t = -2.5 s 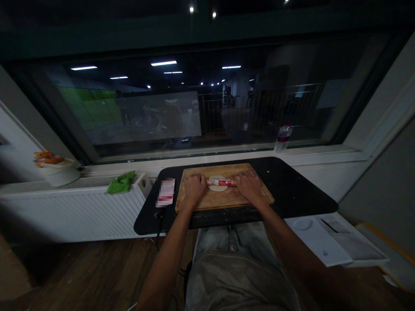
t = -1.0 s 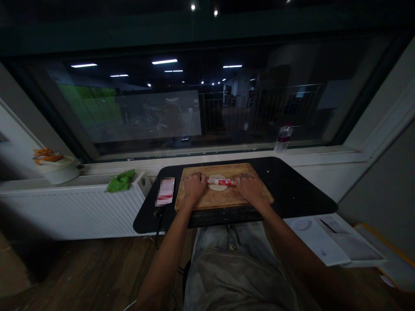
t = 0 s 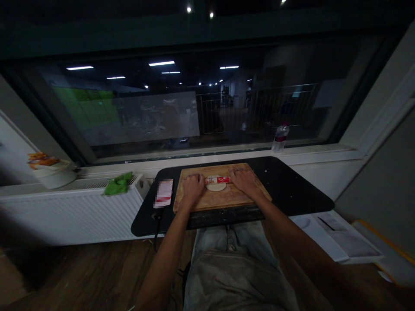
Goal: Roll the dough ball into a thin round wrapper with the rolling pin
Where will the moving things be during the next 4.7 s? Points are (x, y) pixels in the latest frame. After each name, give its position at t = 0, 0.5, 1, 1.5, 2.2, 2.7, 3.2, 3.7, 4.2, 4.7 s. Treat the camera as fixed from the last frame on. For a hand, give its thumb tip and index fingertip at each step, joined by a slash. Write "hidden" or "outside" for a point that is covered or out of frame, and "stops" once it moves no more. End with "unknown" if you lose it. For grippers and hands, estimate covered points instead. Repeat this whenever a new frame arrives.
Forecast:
right hand: (231, 172)/(234, 174) (233, 173)/(233, 173) (236, 179)/(235, 178) (234, 181)/(235, 177) (232, 173)/(231, 173) (233, 179)/(233, 179) (231, 177)/(231, 177) (227, 171)/(228, 173) (230, 173)/(230, 176) (231, 179)/(232, 177)

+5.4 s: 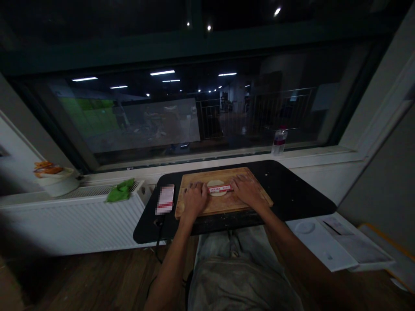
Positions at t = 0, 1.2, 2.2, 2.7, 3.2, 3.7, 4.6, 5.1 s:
rolling pin with red and white label: (220, 188) (219, 190) (219, 191) (219, 192) (219, 192) (220, 195) stops
left hand: (205, 185)/(204, 186) (204, 189)/(204, 186) (203, 188)/(203, 191) (203, 190)/(203, 191) stops
right hand: (232, 181)/(231, 181) (234, 183)/(234, 184) (232, 184)/(234, 181) (233, 186)/(234, 181) stops

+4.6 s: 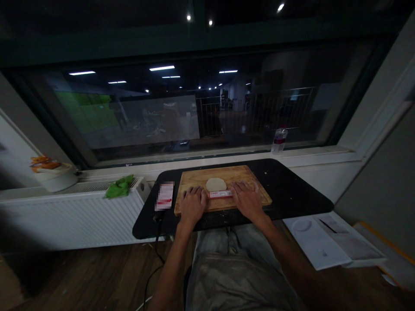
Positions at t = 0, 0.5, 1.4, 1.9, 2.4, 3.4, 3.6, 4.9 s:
rolling pin with red and white label: (220, 194) (220, 193) (219, 193) (217, 191) (216, 189) (217, 185) stops
left hand: (203, 191)/(204, 190) (202, 190)/(204, 189) (202, 189)/(202, 184) (202, 185)/(202, 182) (201, 182)/(202, 183) (201, 179)/(199, 178) (201, 181)/(200, 178) (198, 183)/(197, 183)
right hand: (233, 188)/(230, 184) (231, 186)/(229, 186) (229, 183)/(228, 185) (225, 180)/(224, 176) (223, 176)/(224, 174) (222, 173)/(222, 176) (223, 171)/(224, 173) (222, 175)/(223, 177)

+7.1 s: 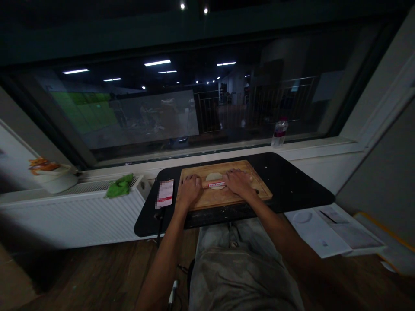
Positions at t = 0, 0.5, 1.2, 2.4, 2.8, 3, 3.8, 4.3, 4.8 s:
rolling pin with red and white label: (216, 184) (216, 185) (216, 178) (217, 175) (218, 177) stops
right hand: (225, 173)/(227, 176) (226, 176)/(229, 179) (223, 169)/(225, 170) (228, 170)/(228, 166) (227, 173)/(225, 168) unknown

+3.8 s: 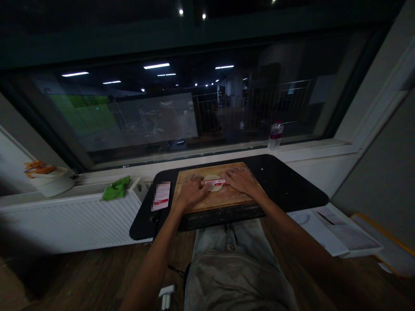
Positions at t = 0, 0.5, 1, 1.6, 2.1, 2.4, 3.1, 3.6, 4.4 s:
right hand: (223, 176)/(225, 174) (217, 188)/(218, 175) (215, 190)/(216, 176) (218, 190)/(216, 176) (218, 190)/(216, 176) (216, 189)/(216, 176) (218, 174)/(217, 175) (226, 175)/(224, 169) (230, 177)/(229, 179)

